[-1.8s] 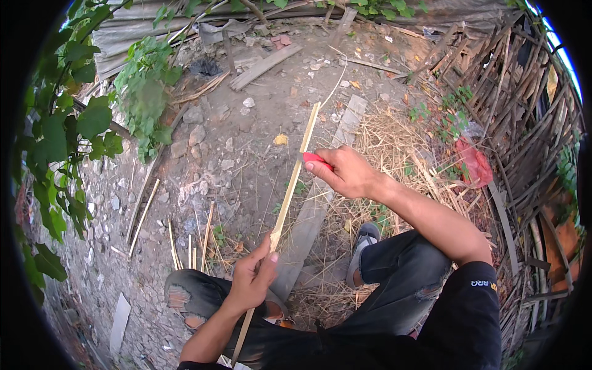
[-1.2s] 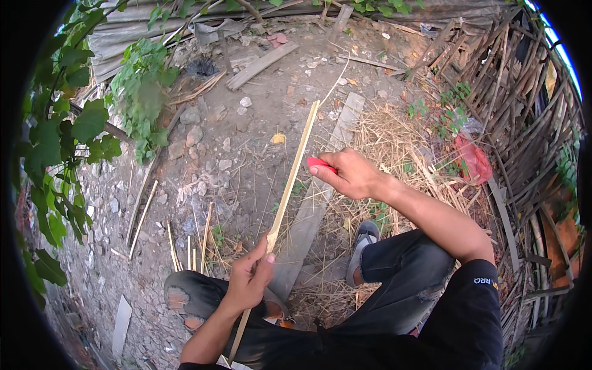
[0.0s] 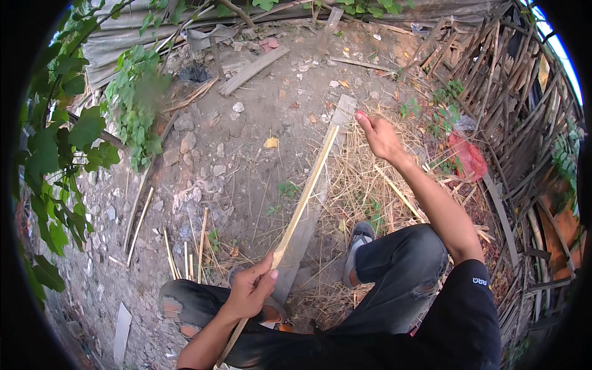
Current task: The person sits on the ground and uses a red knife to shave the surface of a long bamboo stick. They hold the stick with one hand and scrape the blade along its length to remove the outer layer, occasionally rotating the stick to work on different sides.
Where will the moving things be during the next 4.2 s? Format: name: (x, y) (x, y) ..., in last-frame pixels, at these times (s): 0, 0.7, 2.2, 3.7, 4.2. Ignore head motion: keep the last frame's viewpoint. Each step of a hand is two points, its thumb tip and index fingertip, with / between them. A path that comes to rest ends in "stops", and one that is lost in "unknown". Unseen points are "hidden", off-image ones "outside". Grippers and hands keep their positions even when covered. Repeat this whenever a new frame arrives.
long bamboo strip: (281, 250) (254, 233) (252, 234) (268, 251) (261, 243)
red utility knife: (362, 117) (274, 212) (273, 211) (313, 150) (305, 155)
left hand: (275, 275)/(275, 250) (257, 252)/(248, 226) (258, 249)/(248, 224) (271, 268)/(270, 246) (258, 253)/(268, 241)
right hand: (355, 113)/(365, 135) (272, 221)/(288, 215) (270, 222)/(285, 214) (307, 150)/(327, 164) (302, 162)/(318, 170)

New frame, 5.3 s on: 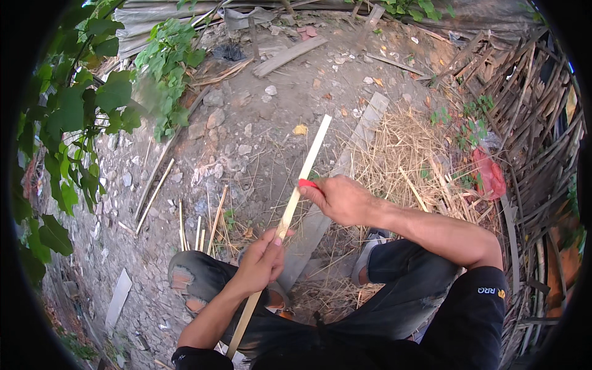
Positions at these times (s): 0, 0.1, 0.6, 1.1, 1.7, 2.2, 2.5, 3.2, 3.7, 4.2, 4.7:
long bamboo strip: (282, 229) (289, 238) (282, 219) (281, 224) (291, 226) (282, 222) (280, 221) (293, 234) (286, 218) (282, 220) (292, 228)
red utility knife: (308, 185) (344, 140) (301, 207) (302, 195) (356, 140) (300, 219) (297, 213) (395, 93) (317, 193) (321, 156) (399, 114)
left hand: (280, 239)/(294, 234) (283, 247)/(296, 242) (278, 229)/(293, 221) (280, 235)/(292, 228) (284, 239)/(297, 227) (284, 234)/(284, 214) (283, 231)/(283, 210) (286, 251)/(292, 229) (279, 236)/(290, 218) (278, 233)/(290, 219) (284, 247)/(297, 236)
right hand: (310, 186)/(324, 193) (339, 149)/(346, 160) (303, 217)/(309, 210) (302, 196)/(318, 199) (353, 145)/(365, 159) (298, 229)/(310, 224) (295, 221)/(309, 214) (384, 95)/(392, 119) (315, 201)/(333, 202) (318, 161)/(332, 163) (390, 112)/(392, 130)

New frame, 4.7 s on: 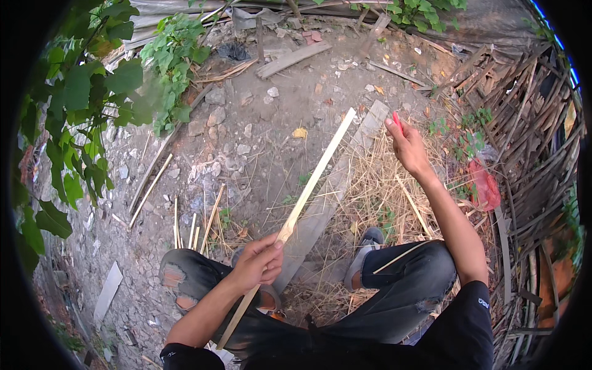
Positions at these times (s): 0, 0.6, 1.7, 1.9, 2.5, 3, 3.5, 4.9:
long bamboo strip: (288, 228) (294, 228) (278, 225) (276, 221) (288, 216) (275, 222) (291, 231) (282, 222)
red utility knife: (397, 121) (341, 156) (294, 211) (294, 200) (319, 184) (292, 209) (350, 139) (335, 172)
left hand: (279, 246)/(293, 236) (288, 241)/(301, 228) (275, 230)/(285, 229) (276, 227)/(288, 218) (279, 226)/(287, 211) (278, 226)/(277, 208) (291, 243)/(291, 221) (287, 231)/(282, 207)
right hand: (388, 119)/(389, 137) (322, 163)/(336, 177) (291, 217)/(307, 219) (295, 195)/(314, 202) (315, 189)/(331, 198) (290, 216)/(309, 215) (346, 139)/(363, 157) (329, 178)/(342, 185)

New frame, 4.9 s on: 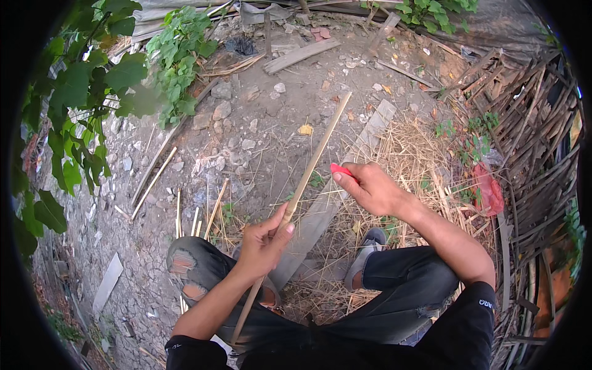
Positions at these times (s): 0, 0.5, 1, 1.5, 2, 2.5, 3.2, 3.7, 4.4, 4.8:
long bamboo strip: (286, 219) (278, 227) (286, 216) (283, 218) (299, 241) (298, 222) (285, 221) (287, 224) (290, 230) (293, 226)
red utility knife: (341, 171) (330, 150) (344, 157) (314, 177) (422, 118) (333, 172) (323, 176) (342, 154) (401, 131) (311, 204)
left hand: (290, 229)/(287, 204) (284, 235)/(283, 214) (280, 229)/(285, 210) (281, 224)/(290, 211) (292, 251)/(301, 233) (291, 232)/(297, 213) (289, 232)/(285, 209) (290, 238)/(287, 213) (292, 246)/(291, 220) (300, 237)/(293, 212)
right hand: (336, 178)/(348, 185) (329, 151)/(344, 169) (339, 162)/(351, 176) (311, 181)/(331, 188) (421, 113)/(413, 132) (313, 182)/(328, 196) (313, 187)/(331, 196) (329, 164)/(342, 174) (391, 129)/(392, 149) (305, 222)/(323, 220)

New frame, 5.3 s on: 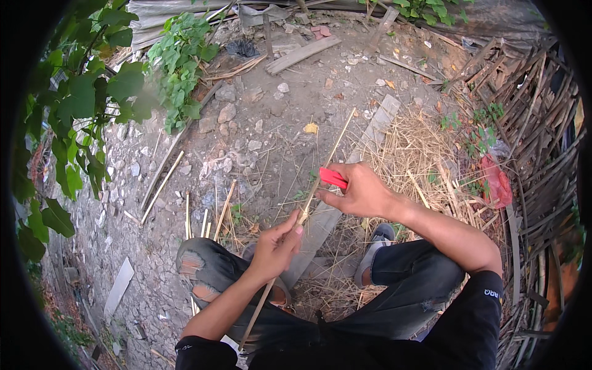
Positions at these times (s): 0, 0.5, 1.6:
long bamboo strip: (301, 222) (290, 228) (296, 217)
red utility knife: (333, 179) (334, 178) (313, 206)
left hand: (299, 229)/(300, 212) (285, 222)/(306, 215) (289, 226)/(296, 205)
right hand: (323, 192)/(332, 184) (321, 191)/(324, 173) (309, 222)/(313, 195)

